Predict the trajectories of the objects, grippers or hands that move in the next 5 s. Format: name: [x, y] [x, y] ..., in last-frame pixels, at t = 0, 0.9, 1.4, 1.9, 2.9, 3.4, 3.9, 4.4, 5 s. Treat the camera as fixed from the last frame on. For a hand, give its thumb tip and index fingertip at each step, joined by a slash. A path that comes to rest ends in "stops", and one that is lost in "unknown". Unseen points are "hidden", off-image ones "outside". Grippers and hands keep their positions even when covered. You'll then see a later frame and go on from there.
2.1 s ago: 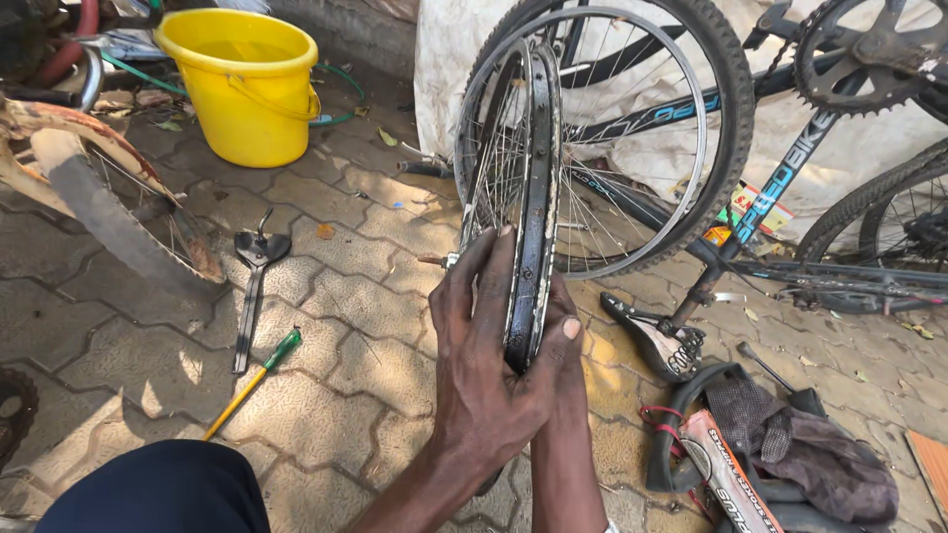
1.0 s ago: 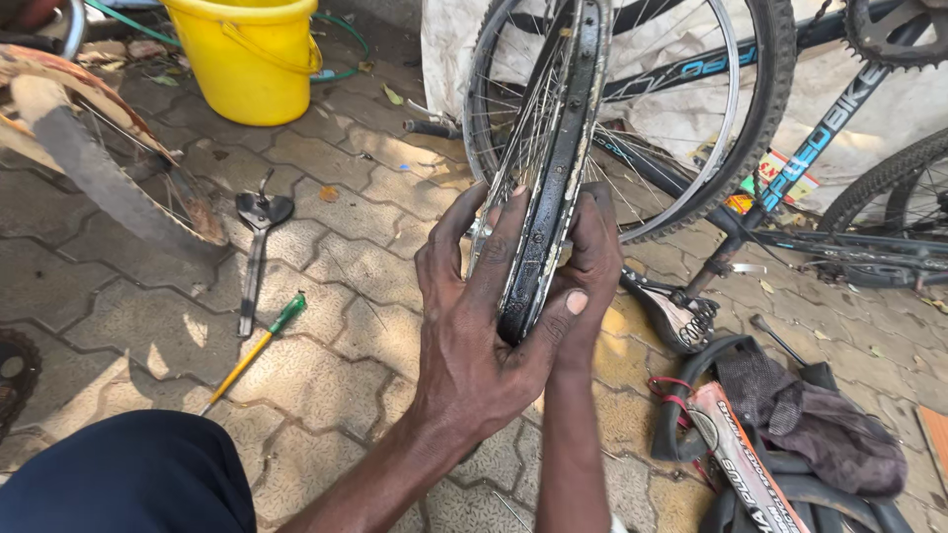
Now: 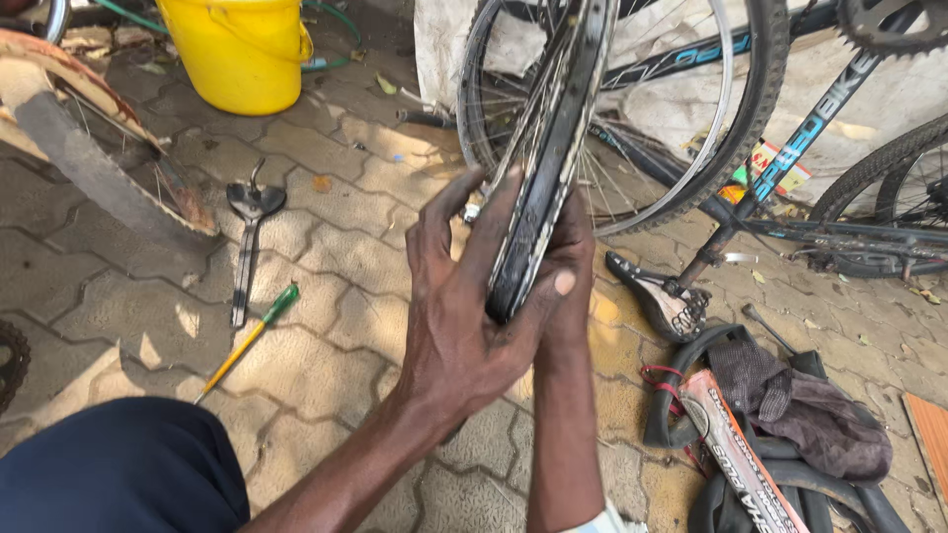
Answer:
bare spoked bicycle wheel: [539, 185] [527, 217] [529, 231] [524, 165] [532, 199] [526, 206] [511, 176] stops
left hand: [564, 284]/[509, 178] [562, 287]/[496, 185] [534, 310]/[500, 211] [535, 249]/[535, 145] [543, 265]/[486, 157] [539, 253]/[486, 151] [518, 213]/[479, 118] [530, 210]/[475, 117] [535, 231]/[481, 130]
right hand: [553, 230]/[542, 179] [579, 224]/[618, 205] [511, 232]/[512, 177] [542, 206]/[551, 143] [538, 185]/[524, 169] [536, 188]/[538, 161] [524, 145]/[496, 118] [539, 169]/[529, 129] [539, 172]/[529, 173]

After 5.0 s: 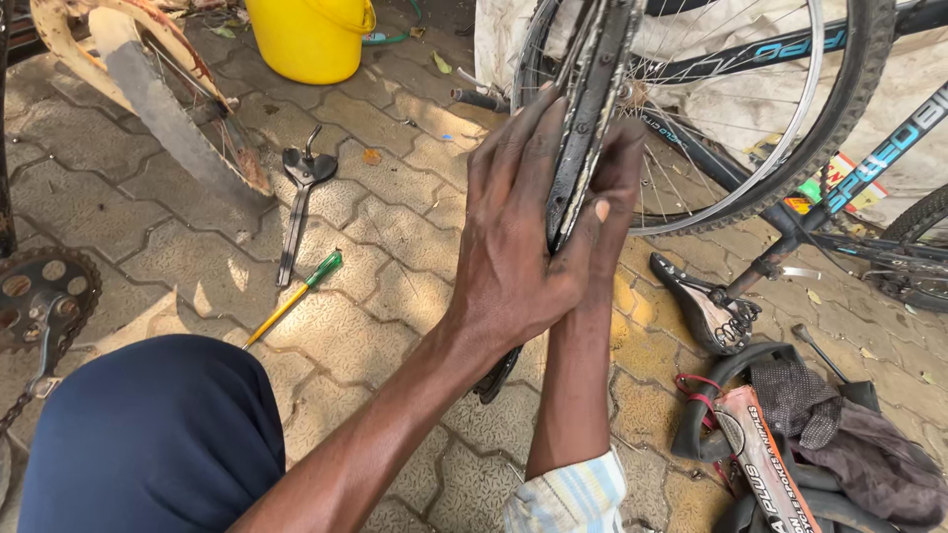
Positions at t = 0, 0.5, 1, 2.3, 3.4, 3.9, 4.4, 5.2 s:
bare spoked bicycle wheel: [570, 160] [580, 168] [568, 170] [567, 178] stops
left hand: [590, 216]/[549, 105] [597, 227]/[560, 118] [586, 221]/[545, 113] [568, 268]/[529, 168] [599, 249]/[551, 138] stops
right hand: [600, 156]/[588, 157] [595, 164]/[586, 145] [575, 167]/[581, 168] [540, 136]/[550, 114] [592, 181]/[604, 186] [566, 204]/[575, 151] [580, 183]/[605, 177] [566, 184]/[592, 179]

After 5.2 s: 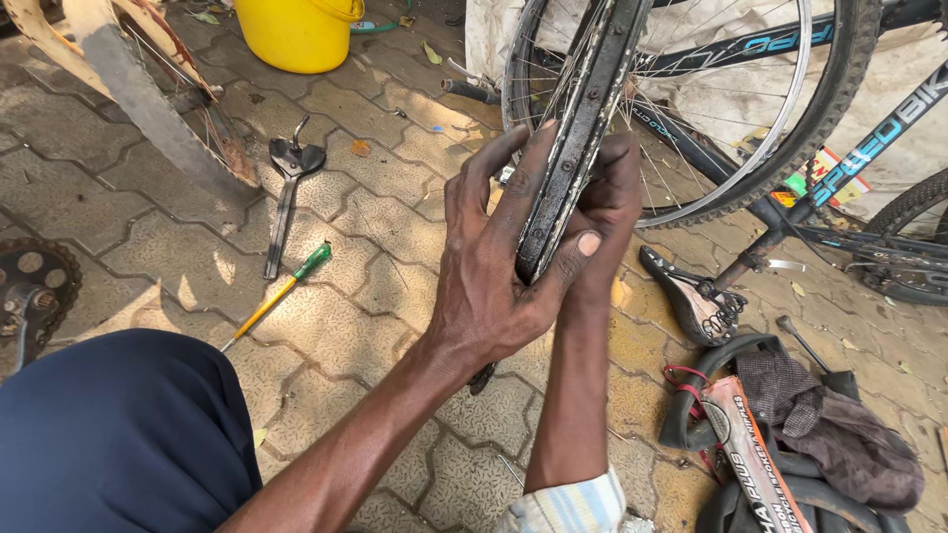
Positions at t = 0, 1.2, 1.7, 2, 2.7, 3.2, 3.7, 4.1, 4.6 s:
bare spoked bicycle wheel: [563, 170] [548, 167] [530, 160] [533, 164] [555, 165] [558, 143] [572, 137] [575, 149] [582, 158]
left hand: [590, 244]/[540, 134] [574, 237]/[525, 128] [563, 236]/[510, 127] [563, 236]/[514, 130] [573, 239]/[528, 121] [568, 216]/[567, 114] [574, 228]/[570, 127] [580, 235]/[576, 132] [584, 240]/[545, 122]
right hand: [557, 175]/[583, 171] [549, 181]/[568, 175] [552, 178]/[556, 188] [539, 180]/[551, 177] [548, 201]/[566, 203] [553, 178]/[554, 131] [568, 179]/[581, 156] [572, 189]/[576, 156] [579, 186]/[592, 161]

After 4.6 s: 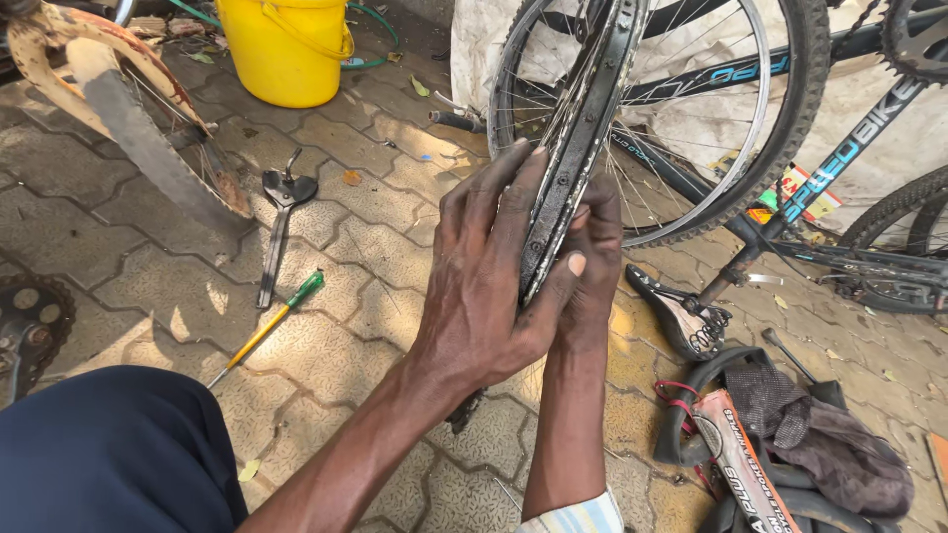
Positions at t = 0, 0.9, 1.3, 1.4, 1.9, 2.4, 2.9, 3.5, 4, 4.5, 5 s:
bare spoked bicycle wheel: [563, 185] [561, 190] [563, 189] [563, 190] [543, 211] [565, 213] [566, 207] [548, 213] [559, 213] stops
left hand: [568, 261]/[526, 153] [572, 263]/[530, 155] [577, 264]/[536, 155] [576, 264]/[537, 156] [521, 225]/[497, 152] [528, 172]/[552, 226] [510, 168]/[561, 216] [526, 175]/[558, 223] [533, 174]/[561, 234] [523, 168]/[563, 222] [512, 172]/[553, 195]
right hand: [562, 210]/[573, 187] [555, 192]/[549, 170] [570, 202]/[576, 202] [552, 199]/[573, 188] [534, 188]/[559, 170] [529, 211]/[555, 175] [538, 215]/[578, 193] [528, 241]/[552, 176] [530, 241]/[557, 182] [537, 235]/[551, 180] [536, 213]/[567, 218]

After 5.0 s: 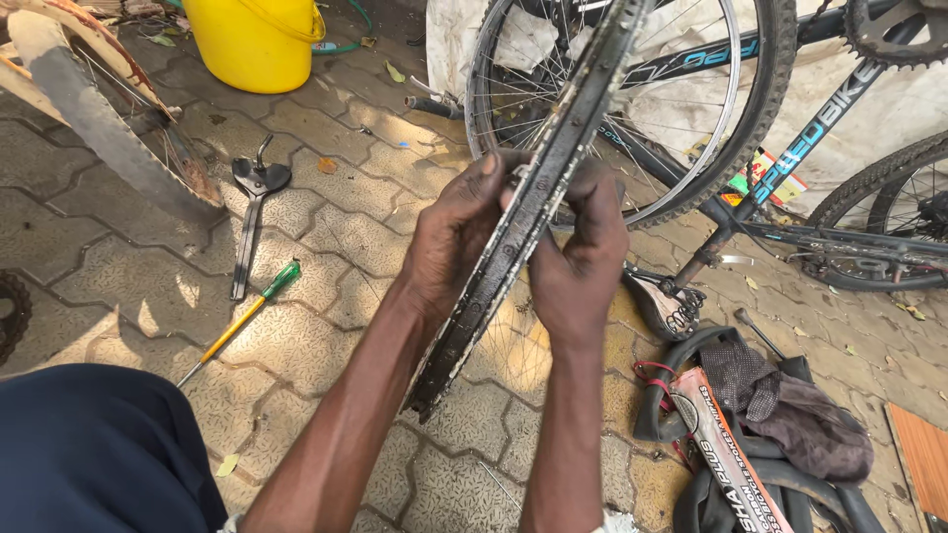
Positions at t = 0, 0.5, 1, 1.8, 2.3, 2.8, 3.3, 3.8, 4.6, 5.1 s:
bare spoked bicycle wheel: [536, 190] [531, 190] [537, 185] [540, 190] [503, 166] [517, 165] [509, 163] [498, 162] [493, 154] [506, 157]
small round silver spoke wrench: [521, 173] [551, 168] [576, 164] [536, 179] [510, 188] [532, 169] [556, 149] [528, 167] [505, 180] hidden
left hand: [489, 151]/[531, 176] [472, 105]/[493, 111] [535, 243]/[536, 116] [556, 269]/[528, 176] [511, 238]/[499, 155] [515, 240]/[506, 148] [515, 238]/[479, 133] [508, 237]/[472, 135] [495, 229]/[483, 140] [511, 239]/[489, 157]
right hand: [514, 193]/[546, 198] [534, 215]/[560, 191] [563, 190]/[589, 157] [523, 208]/[536, 164] [501, 200]/[521, 174] [530, 169]/[525, 166] [558, 178]/[546, 156] [507, 187]/[505, 164] [494, 204]/[520, 162] [485, 193]/[491, 155]

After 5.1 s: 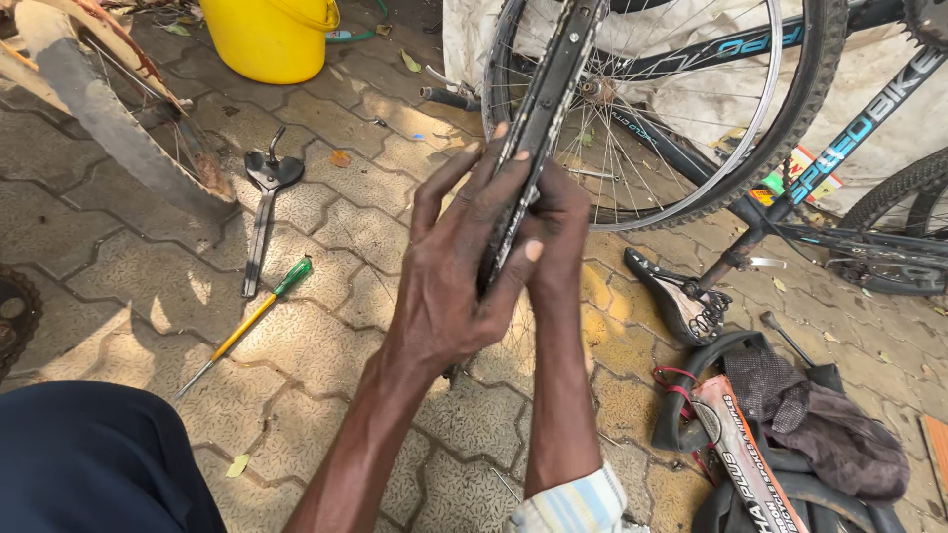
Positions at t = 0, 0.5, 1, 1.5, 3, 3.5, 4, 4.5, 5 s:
bare spoked bicycle wheel: [526, 155] [537, 164] [535, 177] [547, 177] [544, 187] [557, 186] [552, 183] stops
left hand: [530, 244]/[509, 157] [562, 247]/[503, 137] [577, 247]/[510, 139] [588, 259]/[531, 145] [578, 262]/[524, 154] [586, 265]/[538, 153] [587, 261]/[533, 155] [585, 263]/[531, 153] [577, 261]/[526, 153]
right hand: [503, 192]/[510, 152] [535, 181]/[522, 166] [531, 189]/[533, 157] [561, 190]/[570, 163] [568, 209]/[551, 166] [557, 193]/[546, 176] [559, 201]/[571, 189] [585, 212]/[574, 193] [557, 200]/[556, 169]

